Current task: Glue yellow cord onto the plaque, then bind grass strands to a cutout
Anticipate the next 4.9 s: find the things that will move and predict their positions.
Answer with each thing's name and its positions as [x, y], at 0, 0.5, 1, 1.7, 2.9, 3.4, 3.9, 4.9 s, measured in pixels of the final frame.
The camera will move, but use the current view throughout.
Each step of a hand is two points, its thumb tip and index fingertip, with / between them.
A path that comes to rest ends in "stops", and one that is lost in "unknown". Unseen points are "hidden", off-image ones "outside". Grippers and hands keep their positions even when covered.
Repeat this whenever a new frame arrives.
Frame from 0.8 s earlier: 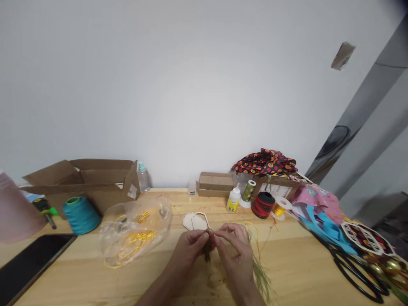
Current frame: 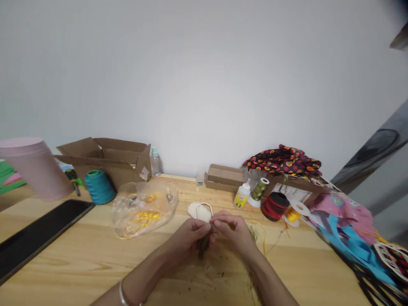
green grass tassel with gold cap: [204, 241] [209, 247] [214, 232] hidden [203, 242] [200, 237] [205, 246] outside
large black scissors: [372, 286] [372, 286] [372, 286] [372, 286] [354, 268] [341, 305] outside outside
left hand: [211, 225]/[214, 239] [217, 237]/[220, 247] [213, 235]/[220, 242] [219, 228]/[224, 237] [208, 219]/[209, 223] [203, 215]/[205, 218] [210, 219]/[214, 228] outside
right hand: [215, 223]/[212, 231] [214, 223]/[213, 227] [224, 212]/[223, 216] [215, 222]/[212, 225] [351, 270]/[339, 248] unknown

